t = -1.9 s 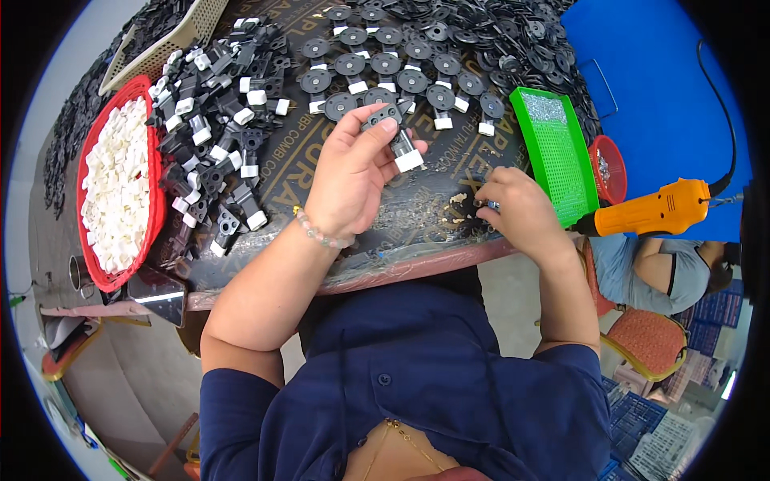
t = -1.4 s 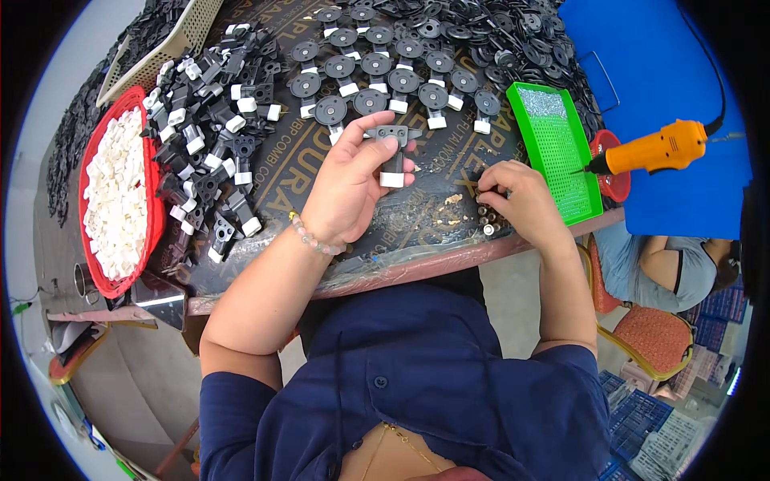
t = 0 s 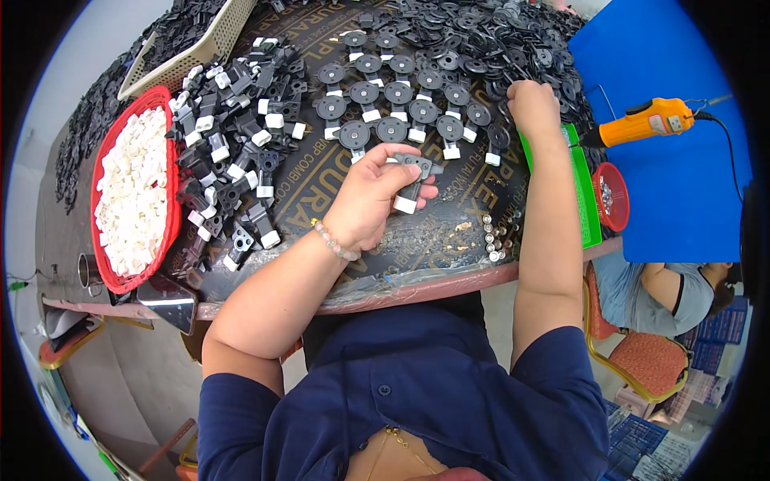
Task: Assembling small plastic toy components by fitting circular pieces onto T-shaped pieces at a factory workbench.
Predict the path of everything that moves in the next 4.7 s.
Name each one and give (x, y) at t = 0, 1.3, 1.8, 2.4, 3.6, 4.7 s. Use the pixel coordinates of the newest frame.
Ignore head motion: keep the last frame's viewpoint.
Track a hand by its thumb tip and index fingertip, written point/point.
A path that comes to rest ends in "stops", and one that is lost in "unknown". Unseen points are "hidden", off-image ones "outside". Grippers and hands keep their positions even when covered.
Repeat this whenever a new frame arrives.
black T-shaped piece with white tip: (411, 179) (402, 165) (401, 170) (405, 159) (328, 168) (328, 168)
black plastic disc: (511, 91) (403, 143) (405, 148) (414, 137) (326, 150) (326, 150)
left hand: (417, 168)/(418, 155) (382, 141)/(395, 124) (385, 143)/(402, 126) (388, 144)/(398, 117) (286, 146)/(286, 129) (332, 126)/(339, 91)
right hand: (520, 99)/(512, 95) (410, 164)/(405, 120) (414, 174)/(404, 130) (421, 162)/(411, 114) (488, 181)/(485, 174) (479, 212)/(478, 208)

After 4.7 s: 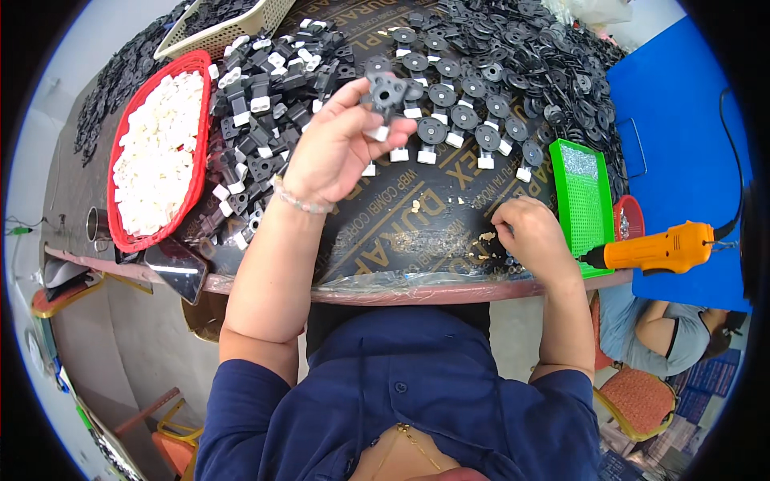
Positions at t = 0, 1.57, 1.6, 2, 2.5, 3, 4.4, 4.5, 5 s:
black T-shaped piece with white tip: (384, 103) (428, 169) (428, 169) (429, 167) (423, 144) (432, 153) (458, 173) stops
black plastic disc: hidden (550, 110) (549, 110) (545, 126) (469, 202) (475, 163) (463, 155) stops
black T-shaped piece with white tip: hidden hidden hidden hidden hidden hidden (340, 107) (364, 115) (430, 149)
small metal bearing: hidden hidden hidden hidden hidden hidden hidden (497, 217) (475, 160)
left hand: (376, 119)/(388, 86) (439, 158)/(442, 146) (439, 158)/(441, 146) (441, 157)/(442, 146) (407, 130)/(422, 118) (414, 137)/(432, 124) (348, 106)/(331, 99) (368, 103)/(355, 107) (435, 165)/(432, 124)
right hand: (503, 226)/(502, 222) (547, 136)/(539, 122) (546, 136)/(538, 121) (547, 131)/(546, 116) (469, 214)/(467, 186) (473, 189)/(479, 145) (508, 208)/(510, 200) (507, 225)/(509, 218) (485, 165)/(488, 163)

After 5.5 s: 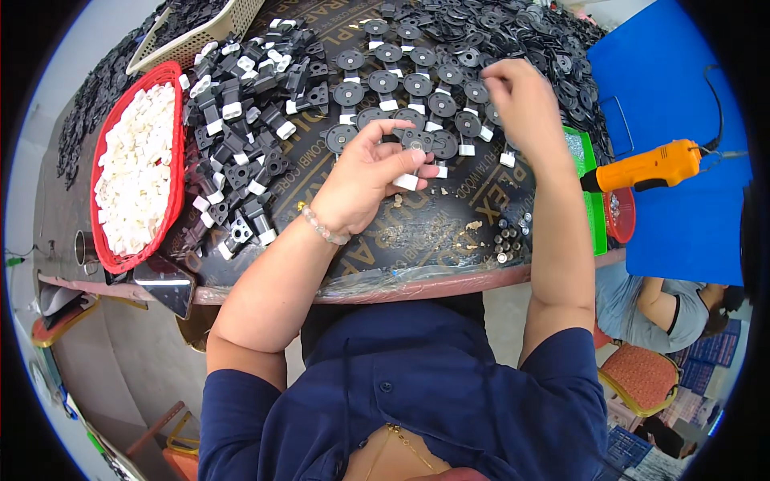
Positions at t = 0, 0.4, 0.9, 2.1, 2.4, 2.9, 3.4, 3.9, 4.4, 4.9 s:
black T-shaped piece with white tip: (413, 156) (401, 158) (397, 158) (379, 133) (391, 138) (398, 144) (406, 167) (417, 84) (346, 33) hidden
black plastic disc: hidden hidden (472, 87) (430, 114) (434, 118) (425, 127) (414, 142) (425, 59) (344, 20) hidden
small metal bearing: (415, 146) hidden hidden (380, 126) (393, 131) hidden hidden hidden hidden hidden
left hand: (420, 154)/(413, 129) (408, 148)/(411, 132) (406, 147)/(406, 130) (372, 122)/(378, 106) (376, 123)/(390, 106) (386, 130)/(402, 114) (391, 139)/(409, 119) (337, 108)/(345, 79) (312, 115)/(313, 93) (302, 105)/(297, 102)
right hand: (490, 80)/(492, 70) (511, 85)/(527, 74) (490, 98)/(489, 90) (444, 129)/(448, 120) (427, 145)/(438, 116) (435, 161)/(427, 126) (406, 168)/(414, 119) (421, 80)/(422, 36) (341, 31)/(335, 10) (333, 75)/(316, 44)

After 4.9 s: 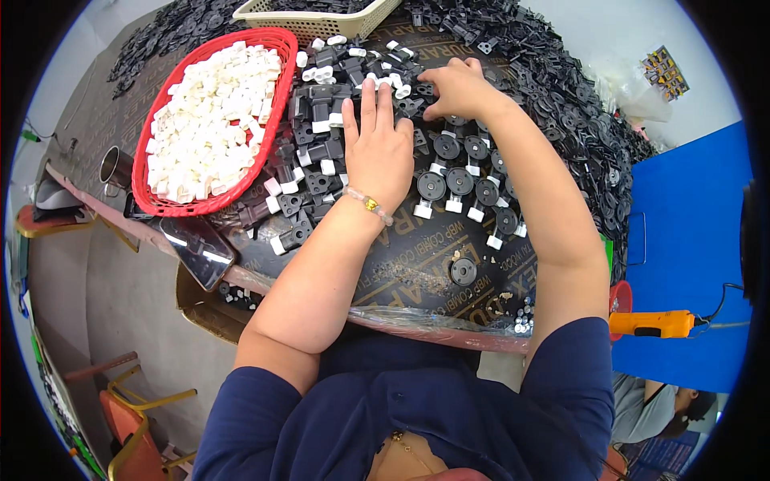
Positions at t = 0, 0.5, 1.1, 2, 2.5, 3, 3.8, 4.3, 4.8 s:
black T-shaped piece with white tip: hidden hidden (447, 145) (478, 212) (485, 218) (483, 228) (481, 217) (487, 206) (483, 224)
black plastic disc: hidden hidden hidden hidden hidden hidden (572, 180) (521, 185) (496, 205)
small metal bearing: hidden hidden hidden hidden (528, 271) (487, 219) (484, 212) (490, 198) hidden
left hand: (404, 138)/(399, 133) (382, 129)/(382, 113) (474, 167)/(454, 117) (487, 209)/(486, 186) (484, 226)/(490, 192) (483, 233)/(492, 206) (481, 205)/(489, 192) (479, 189)/(492, 180) (476, 192)/(494, 185)
right hand: (431, 120)/(424, 83) (398, 103)/(386, 73) (533, 241)/(534, 228) (529, 300)/(528, 297) (537, 278)/(536, 266) (510, 221)/(504, 202) (571, 186)/(568, 184) (530, 198)/(531, 196) (493, 228)/(503, 186)

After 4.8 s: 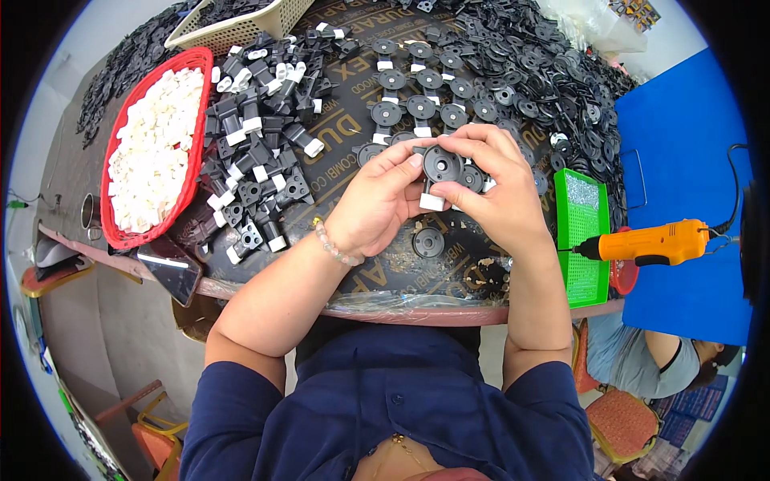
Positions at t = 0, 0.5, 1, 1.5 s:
black T-shaped piece with white tip: (433, 189) (429, 185) (373, 64) (365, 80)
black plastic disc: (442, 165) (435, 158) (378, 46) (366, 62)
left hand: (416, 154)/(440, 142) (409, 145)/(437, 137) (428, 168)/(415, 110) (441, 185)/(439, 130)
right hand: (444, 191)/(446, 141) (436, 189)/(433, 136) (378, 58)/(371, 31) (356, 53)/(358, 39)

